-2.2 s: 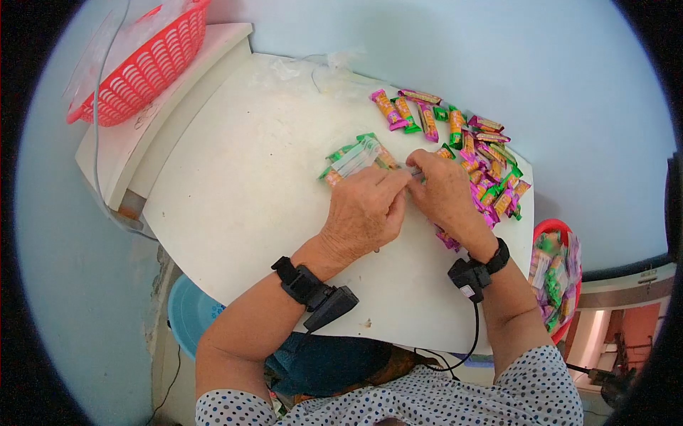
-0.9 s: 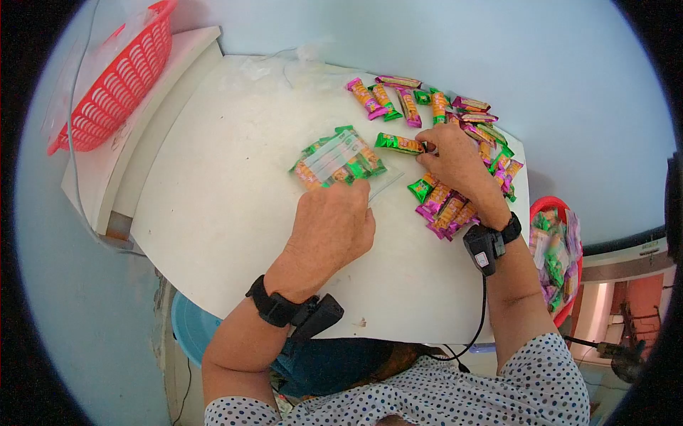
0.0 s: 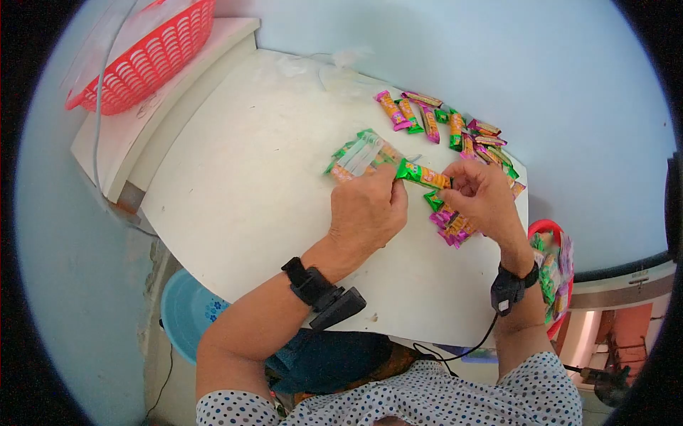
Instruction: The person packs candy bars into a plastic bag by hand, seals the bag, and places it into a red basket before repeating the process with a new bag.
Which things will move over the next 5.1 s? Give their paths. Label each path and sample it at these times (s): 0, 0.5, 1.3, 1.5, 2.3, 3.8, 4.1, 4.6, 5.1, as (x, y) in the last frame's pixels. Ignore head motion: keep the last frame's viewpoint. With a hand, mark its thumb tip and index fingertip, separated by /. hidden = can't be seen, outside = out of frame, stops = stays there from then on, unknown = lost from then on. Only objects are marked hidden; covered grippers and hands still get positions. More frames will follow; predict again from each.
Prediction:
green-wrapped candy bar: (424, 176) (434, 192) hidden hidden hidden hidden hidden hidden hidden
green-wrapped candy bar: (508, 181) (508, 181) (508, 181) (508, 181) (508, 181) (508, 181) (508, 181) (511, 174) (514, 167)
left hand: (396, 181)/(389, 185) (394, 179)/(388, 184) (406, 188)/(403, 179) (404, 186)/(403, 180) (402, 188)/(402, 183) stops
right hand: (443, 194)/(449, 181) (451, 208)/(455, 193) (390, 202)/(388, 197) (389, 204)/(387, 198) (457, 194)/(454, 178) (399, 194)/(394, 185) (398, 196)/(391, 189) (516, 163)/(518, 152) (526, 159)/(527, 152)

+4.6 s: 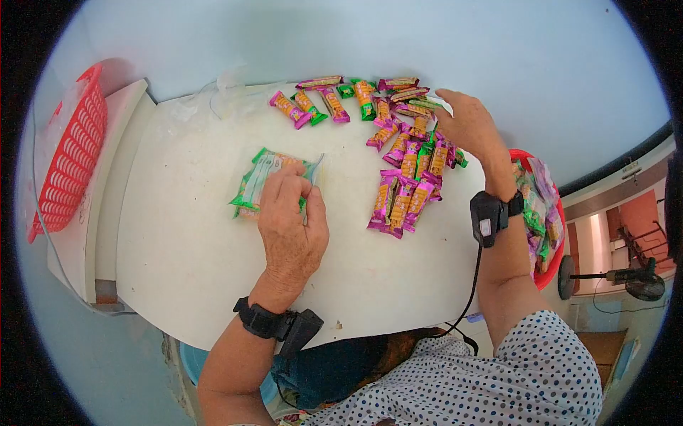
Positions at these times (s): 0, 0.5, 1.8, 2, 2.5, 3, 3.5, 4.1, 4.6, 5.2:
clear zip bag of green candy bars: (269, 181) (267, 184) (259, 189) (260, 189) (266, 188) (284, 191) (297, 194) (282, 192) (271, 192) (269, 195)
green-wrapped candy bar: (440, 122) (439, 114) (318, 165) (314, 165) hidden hidden hidden hidden hidden hidden
green-wrapped candy bar: (308, 106) (308, 106) (308, 106) (308, 106) (308, 106) (308, 106) (308, 106) (308, 106) (308, 106) (323, 90)
left hand: (310, 191)/(306, 191) (310, 191)/(306, 191) (317, 195)/(309, 189) (319, 195)/(307, 183) (326, 198)/(322, 191) (247, 179)/(227, 155) (276, 187)/(280, 163) (293, 191)/(295, 175) (335, 206)/(302, 186) (311, 204)/(304, 186)
right hand: (441, 108)/(442, 95) (450, 100)/(450, 91) (331, 154)/(333, 153) (330, 156)/(330, 153) (318, 165)/(312, 164) (318, 167)/(314, 161) (313, 175)/(305, 172) (323, 184)/(309, 186) (328, 119)/(335, 111) (335, 107)/(344, 103)

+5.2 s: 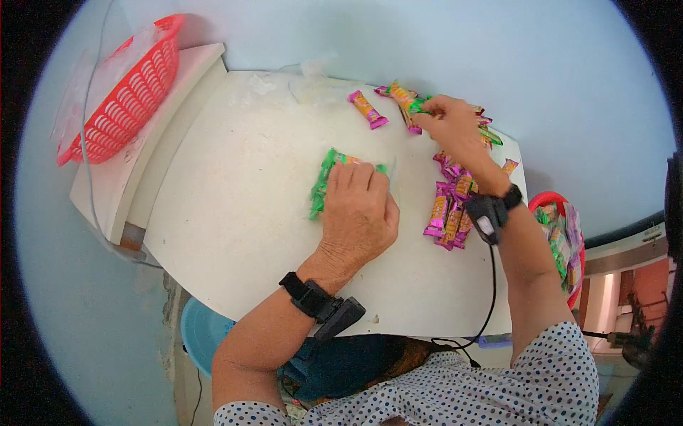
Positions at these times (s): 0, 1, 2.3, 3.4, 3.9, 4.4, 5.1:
clear zip bag of green candy bars: (346, 181) (350, 181) (348, 182) (374, 195) (376, 195) (384, 192) (378, 167)
green-wrapped candy bar: (407, 99) (403, 180) hidden hidden hidden hidden hidden
left hand: (383, 199)/(382, 180) (394, 191)/(392, 169) (400, 197)/(396, 173) (354, 175)/(365, 147) (355, 178)/(366, 151) (371, 176)/(382, 148) (403, 225)/(404, 206)
right hand: (416, 117)/(422, 116) (416, 185)/(415, 192) (398, 176)/(392, 157) (396, 170)/(403, 169) (416, 168)/(410, 166) (424, 165)/(408, 159) (428, 154)/(425, 148)

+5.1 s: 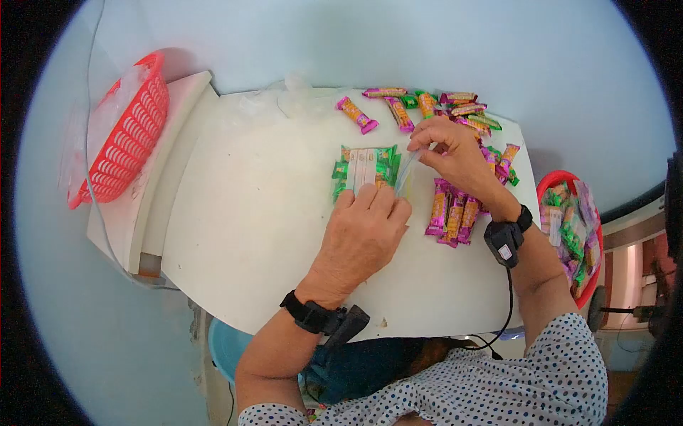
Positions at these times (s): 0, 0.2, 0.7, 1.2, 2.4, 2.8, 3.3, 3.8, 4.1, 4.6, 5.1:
clear zip bag of green candy bars: (368, 174) (368, 165) (327, 180) (320, 169) (335, 180) (328, 179) (329, 174) (331, 180) (331, 181) (324, 178) (337, 180)
left hand: (400, 229)/(398, 210) (377, 204)/(373, 204) (278, 158)/(260, 143) (292, 151)/(283, 135) (285, 156)/(298, 153) (273, 155)/(289, 150) (289, 152)/(292, 135) (298, 158)/(300, 149) (294, 160)/(298, 153) (280, 157)/(286, 154) (290, 160)/(294, 156)
right hand: (419, 153)/(414, 147) (415, 145)/(414, 142) (361, 115)/(361, 125) (356, 116)/(352, 126) (356, 134)/(354, 136) (356, 131)/(360, 139) (356, 130)/(361, 138) (344, 149)/(348, 144) (348, 152)/(354, 152) (367, 142)/(371, 143) (350, 167)/(354, 154)

